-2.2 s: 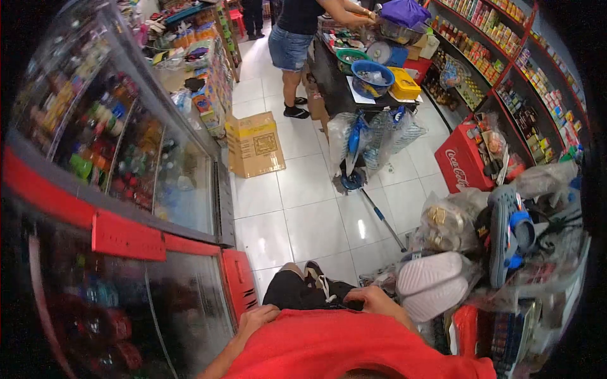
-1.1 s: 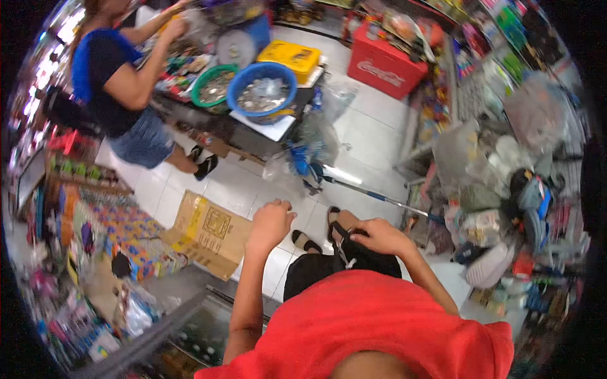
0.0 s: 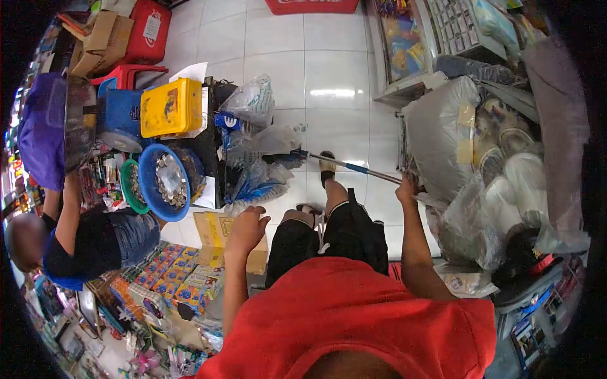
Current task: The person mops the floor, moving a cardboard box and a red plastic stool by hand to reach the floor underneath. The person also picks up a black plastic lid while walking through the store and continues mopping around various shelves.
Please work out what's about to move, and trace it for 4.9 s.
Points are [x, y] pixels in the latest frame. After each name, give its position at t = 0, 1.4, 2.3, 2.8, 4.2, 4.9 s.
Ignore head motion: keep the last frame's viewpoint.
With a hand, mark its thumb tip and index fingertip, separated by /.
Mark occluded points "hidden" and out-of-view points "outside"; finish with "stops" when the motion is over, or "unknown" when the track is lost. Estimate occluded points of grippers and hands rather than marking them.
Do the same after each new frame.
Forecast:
blue spin mop with metal handle: [357, 168] [308, 217] [307, 240] [322, 240] [356, 248] [367, 227]
left hand: [267, 218]/[263, 212] [232, 262]/[231, 256] [261, 301]/[260, 295] [259, 296]/[259, 289] [275, 301]/[273, 297] [267, 280]/[266, 274]
right hand: [403, 187]/[405, 170] [320, 276]/[325, 264] [308, 299]/[313, 290] [312, 298]/[318, 289] [336, 302]/[339, 295] [346, 279]/[345, 274]

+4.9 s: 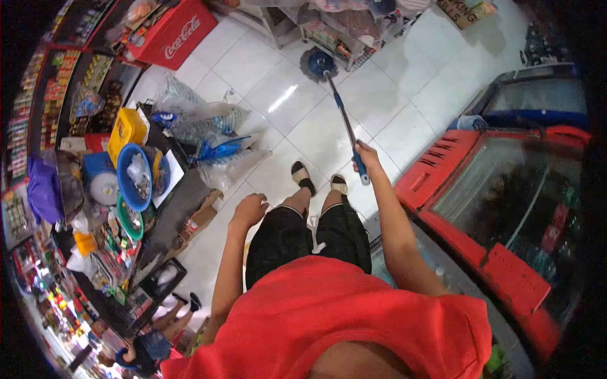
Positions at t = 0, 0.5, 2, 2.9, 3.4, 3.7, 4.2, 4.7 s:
blue spin mop with metal handle: [339, 101] [338, 109] [396, 117] [371, 116] [369, 101] [366, 89] [364, 121] [365, 87]
left hand: [267, 205]/[264, 200] [271, 191]/[270, 187] [361, 162]/[353, 162] [372, 132]/[371, 131] [369, 116]/[369, 114] [364, 102]/[364, 101] [372, 134]/[369, 134] [360, 99]/[360, 97]
right hand: [355, 144]/[354, 144] [341, 158]/[345, 153] [397, 174]/[399, 165] [374, 175]/[375, 171] [377, 155]/[377, 153] [373, 142]/[373, 141] [376, 174]/[377, 175] [375, 137]/[377, 137]

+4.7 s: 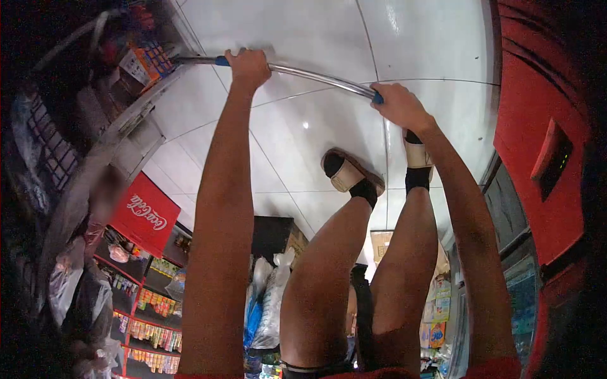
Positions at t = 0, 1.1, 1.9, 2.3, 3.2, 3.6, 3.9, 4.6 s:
blue spin mop with metal handle: [223, 61] [250, 52] [306, 31] [329, 119] hidden hidden hidden hidden
left hand: [261, 68]/[258, 62] [296, 68]/[296, 68] [365, 85]/[358, 84] [377, 186]/[374, 184] unknown
right hand: [374, 103]/[377, 92] [409, 147]/[413, 139] [427, 253]/[433, 243] [407, 330]/[417, 327] unknown

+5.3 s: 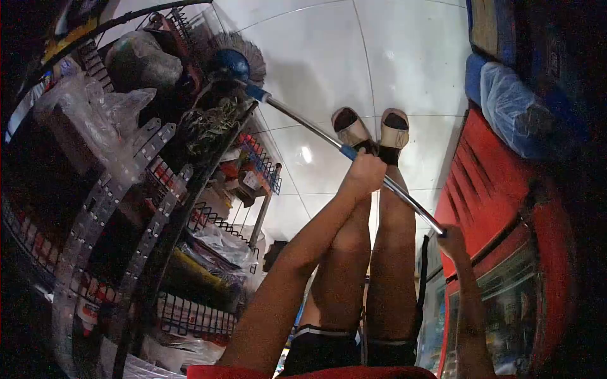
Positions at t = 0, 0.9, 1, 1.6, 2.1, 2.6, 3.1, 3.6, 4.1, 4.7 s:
blue spin mop with metal handle: [348, 152] [327, 150] [331, 159] [305, 126] [319, 63] outside hidden hidden hidden hidden
left hand: [376, 176]/[373, 175] [362, 169]/[358, 169] [365, 182]/[361, 180] [349, 150]/[344, 148] [357, 104]/[355, 101] outside unknown
right hand: [440, 232]/[440, 231] [436, 220]/[437, 220] [438, 243]/[440, 240] [428, 231]/[436, 231] [407, 249]/[419, 257] unknown

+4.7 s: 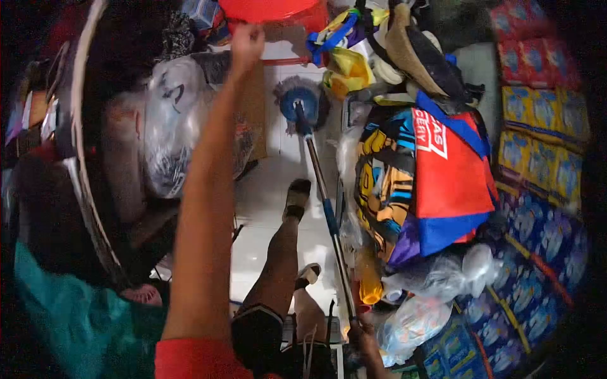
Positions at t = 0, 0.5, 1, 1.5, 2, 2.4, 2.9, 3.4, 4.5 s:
blue spin mop with metal handle: [330, 216] [312, 174] [309, 175] [295, 135] [307, 14] outside [294, 35] outside outside
red plastic stool: [275, 19] [271, 34] [272, 15] outside outside outside outside outside outside
left hand: [264, 36]/[256, 30] [279, 5]/outside [283, 13]/outside outside outside unknown
right hand: [352, 323]/[350, 319] [334, 284]/[333, 278] [326, 292]/[325, 287] [300, 278]/[300, 277] [320, 86]/[317, 86] [307, 65]/[308, 68] [313, 120]/[317, 120] [306, 65]/[309, 66] [291, 45]/[295, 44]

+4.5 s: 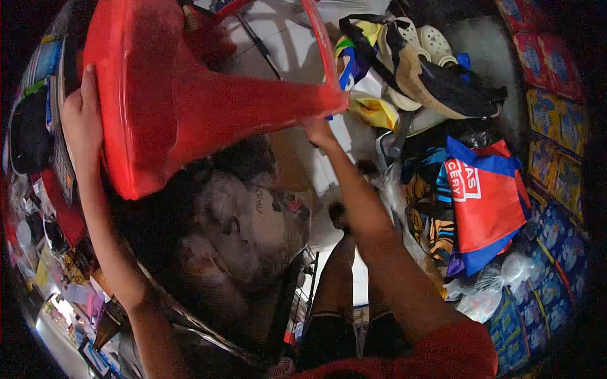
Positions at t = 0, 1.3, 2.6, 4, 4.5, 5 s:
blue spin mop with metal handle: [262, 49] [330, 136] [345, 144] hidden hidden hidden
red plastic stool: [194, 90] [224, 96] [215, 102] hidden hidden hidden
left hand: [91, 69]/[92, 99] [115, 42]/[105, 60] [108, 27]/[99, 57] unknown
right hand: [303, 116]/[305, 108] [374, 222]/[378, 212] [467, 186]/[462, 174] unknown

